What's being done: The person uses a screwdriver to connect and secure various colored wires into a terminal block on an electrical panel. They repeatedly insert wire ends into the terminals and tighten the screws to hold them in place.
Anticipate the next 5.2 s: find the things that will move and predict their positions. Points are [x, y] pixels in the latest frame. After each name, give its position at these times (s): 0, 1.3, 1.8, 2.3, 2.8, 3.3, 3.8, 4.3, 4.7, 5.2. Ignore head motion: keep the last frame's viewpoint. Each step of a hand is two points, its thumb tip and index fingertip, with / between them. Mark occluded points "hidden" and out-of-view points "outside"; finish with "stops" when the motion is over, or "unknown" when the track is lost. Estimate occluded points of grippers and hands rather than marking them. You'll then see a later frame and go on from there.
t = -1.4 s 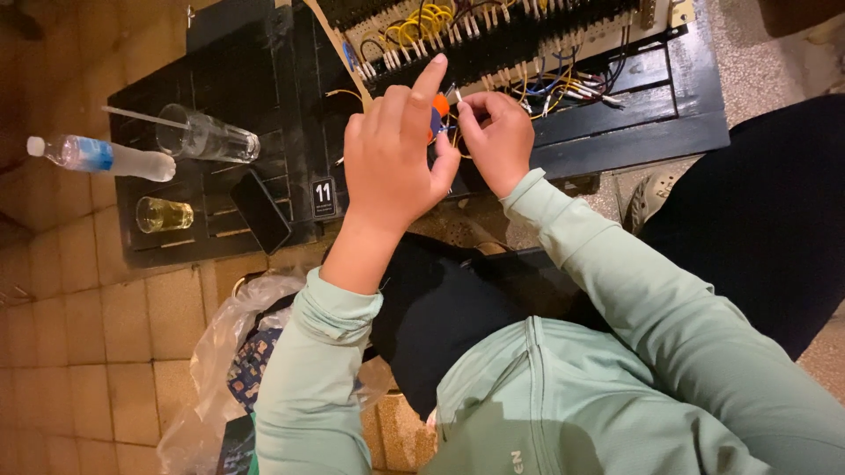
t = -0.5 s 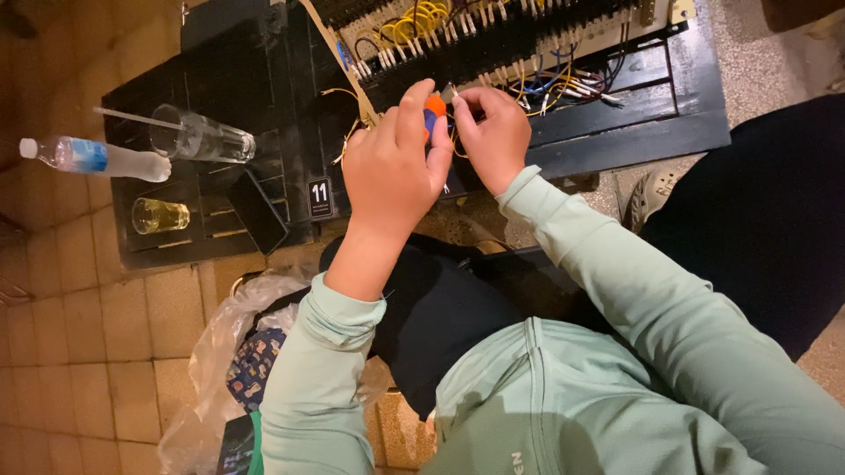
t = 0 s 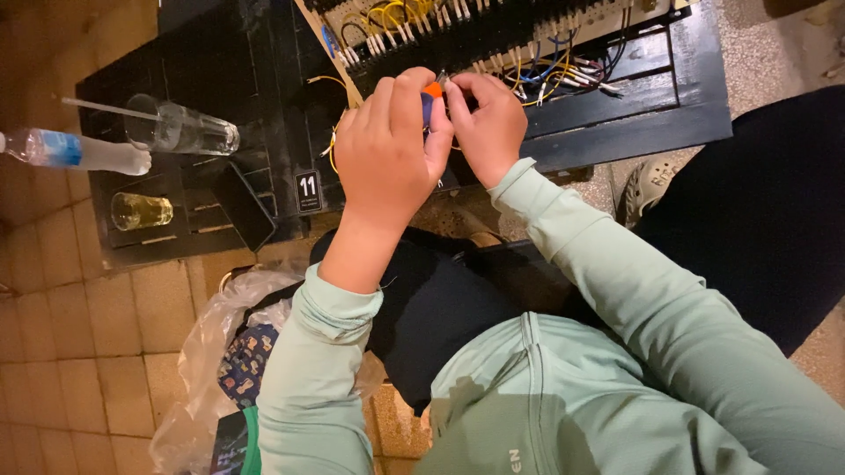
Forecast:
orange and blue screwdriver: [432, 92] [411, 105] [416, 114] [433, 111] [427, 108] [430, 110] [429, 112] [428, 114] [424, 112] [421, 111]
yellow wire with white ferrules: [456, 148] [445, 134] [443, 133] hidden hidden hidden [445, 143] hidden hidden hidden
left hand: [433, 99]/[426, 79] [411, 120]/[406, 121] [416, 131]/[409, 134] [422, 147]/[417, 80] [424, 122]/[411, 65] [431, 130]/[427, 63] [419, 134]/[445, 97] [445, 120]/[423, 65] [411, 141]/[422, 67] [439, 112]/[397, 91]

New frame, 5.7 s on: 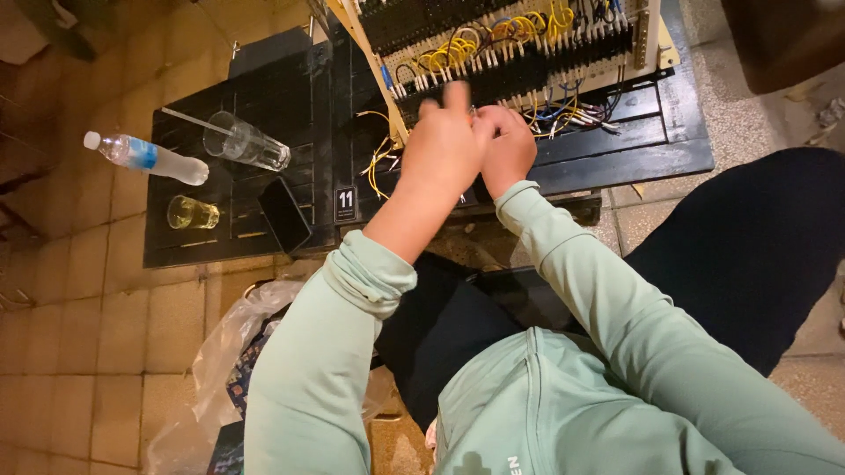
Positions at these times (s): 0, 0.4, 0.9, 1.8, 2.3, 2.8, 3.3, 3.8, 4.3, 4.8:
orange and blue screwdriver: [473, 116] hidden hidden hidden [492, 213] [512, 218] [492, 199] [464, 128] [492, 129] [481, 115]
white wire with ferrules: hidden hidden hidden hidden [670, 133] [634, 156] [596, 182] [527, 193] [524, 187] [517, 197]
left hand: [481, 118]/[457, 97] [463, 135]/[481, 83] [487, 130]/[509, 121] [479, 147]/[471, 134] [466, 206]/[467, 209] [486, 206]/[493, 210] [472, 205]/[477, 199] [470, 144]/[454, 134] [501, 158]/[512, 133] [490, 139]/[493, 112]
right hand: [479, 113]/[480, 114] [480, 120]/[477, 121] [484, 119]/[485, 122] [586, 116]/[594, 107] [652, 96]/[656, 99] [725, 69]/[707, 80] [594, 93]/[586, 56] [508, 125]/[510, 115] [507, 121]/[507, 118] [501, 129]/[494, 136]

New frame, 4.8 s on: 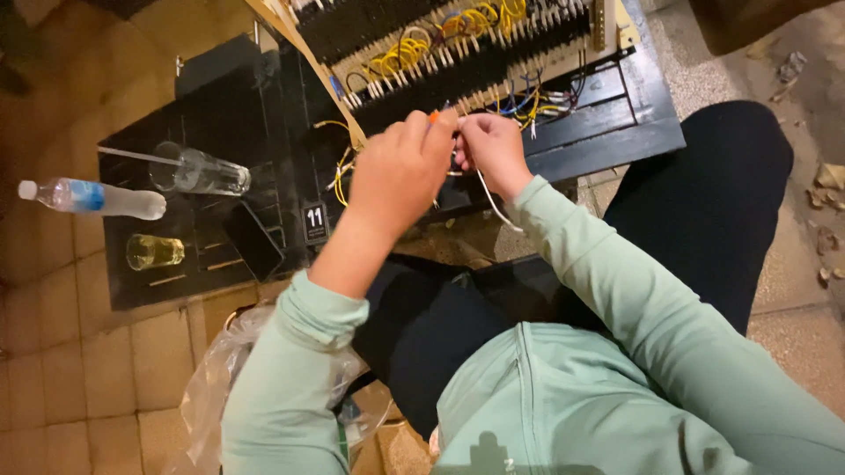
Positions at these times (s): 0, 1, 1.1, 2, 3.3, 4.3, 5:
left hand: [447, 143]/[447, 114] [453, 159]/[461, 127] [444, 148]/[451, 127] [459, 138]/[449, 100] [464, 132]/[446, 91] [474, 126]/[453, 68] [460, 134]/[494, 118]
right hand: [461, 124]/[455, 133] [455, 117]/[450, 122] [455, 118]/[453, 130] [453, 116]/[452, 135] [454, 113]/[448, 118] [440, 119]/[442, 123] [437, 131]/[436, 134]

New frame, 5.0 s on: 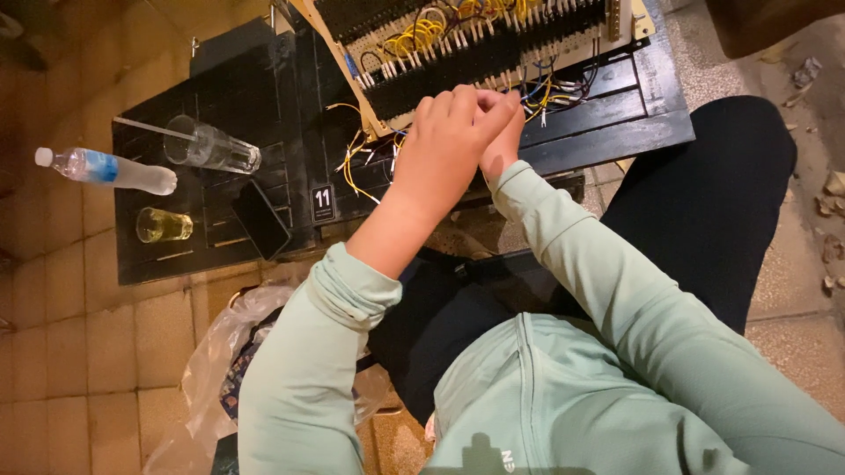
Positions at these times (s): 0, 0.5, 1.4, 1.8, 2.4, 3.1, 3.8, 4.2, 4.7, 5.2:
orange and blue screwdriver: [448, 103] [447, 113] [349, 189] [362, 137] [390, 128] [390, 122] [383, 120] [385, 116] [388, 127] hidden
white wire with ferrules: hidden [487, 174] [436, 157] [437, 161] [467, 106] hidden hidden hidden hidden hidden
left hand: [473, 113]/[508, 96] [434, 141]/[409, 111] [336, 205]/[321, 202] [360, 150]/[347, 141] [409, 149]/[396, 136] [402, 134]/[382, 109] [401, 127]/[371, 100] [403, 129]/[373, 87] [399, 150]/[376, 88] [387, 137]/[389, 103]
right hand: [449, 115]/[448, 118] [474, 153]/[467, 131] [411, 128]/[411, 125] [416, 121]/[412, 128] [415, 122]/[416, 125] [414, 119]/[416, 126] [408, 116]/[411, 122] stops

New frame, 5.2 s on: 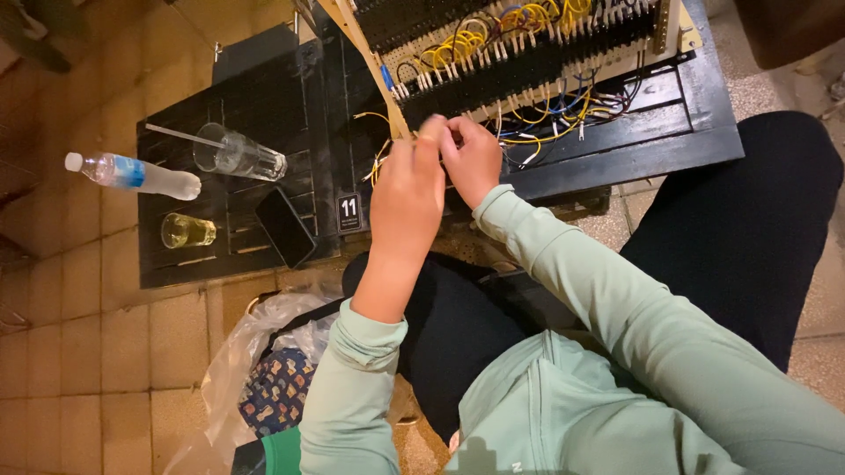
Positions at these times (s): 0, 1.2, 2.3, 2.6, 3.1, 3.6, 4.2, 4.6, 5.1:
orange and blue screwdriver: hidden [441, 249] [369, 186] [370, 184] [378, 236] [447, 225] [489, 272] [493, 285] [380, 199]
yellow wire with white ferrules: [379, 189] [379, 189] [379, 189] [387, 197] [370, 205] [437, 187] [478, 238] [486, 257] [432, 164]
left hand: [430, 155]/[435, 122] [416, 239]/[413, 232] [376, 179]/[375, 196] [383, 181]/[380, 199] [357, 194]/[366, 201] [457, 202]/[459, 210] [498, 246]/[494, 255] [502, 268]/[499, 274] [377, 210]/[358, 198]
right hand: [442, 130]/[442, 133] [622, 106]/[623, 94] [626, 121]/[620, 133] [622, 120]/[619, 134] [619, 122]/[616, 134] [475, 155]/[465, 142] [477, 204]/[453, 201] [471, 218]/[465, 208] [446, 149]/[448, 146]

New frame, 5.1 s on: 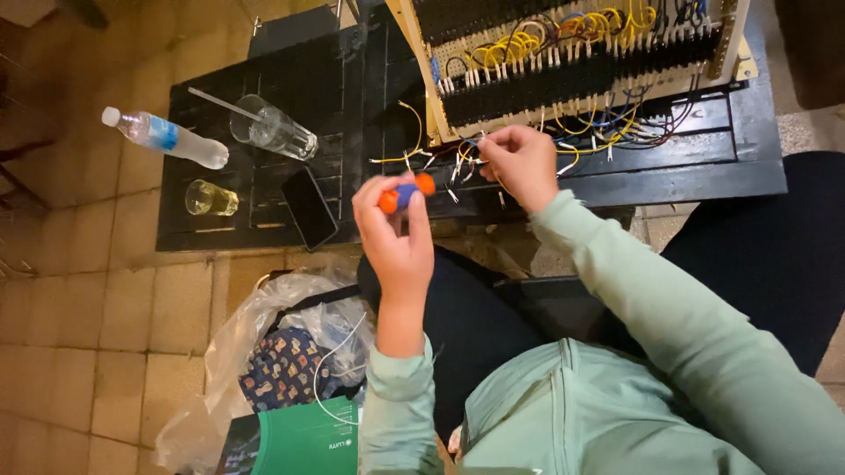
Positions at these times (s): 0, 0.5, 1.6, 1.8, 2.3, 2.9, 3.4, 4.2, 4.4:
orange and blue screwdriver: [420, 186] [442, 139] [450, 134] [459, 136] [449, 131] [456, 131] [457, 128] [443, 133] [454, 129]
yellow wire with white ferrules: [470, 158] [460, 154] [466, 174] [468, 175] [464, 174] hidden hidden hidden hidden
left hand: [416, 197]/[398, 182] [442, 155]/[432, 147] [461, 144]/[439, 118] [460, 145]/[457, 119] [465, 135]/[433, 94] [453, 151]/[458, 99] [461, 148]/[457, 92] [465, 136]/[467, 104] [463, 142]/[484, 99]
right hand: [482, 145]/[484, 143] [465, 132]/[467, 132] [464, 125]/[464, 134] [464, 126]/[460, 134] [461, 128]/[462, 130] [468, 129]/[472, 131] [468, 129]/[475, 132] [468, 131]/[471, 127] [469, 124]/[473, 110]

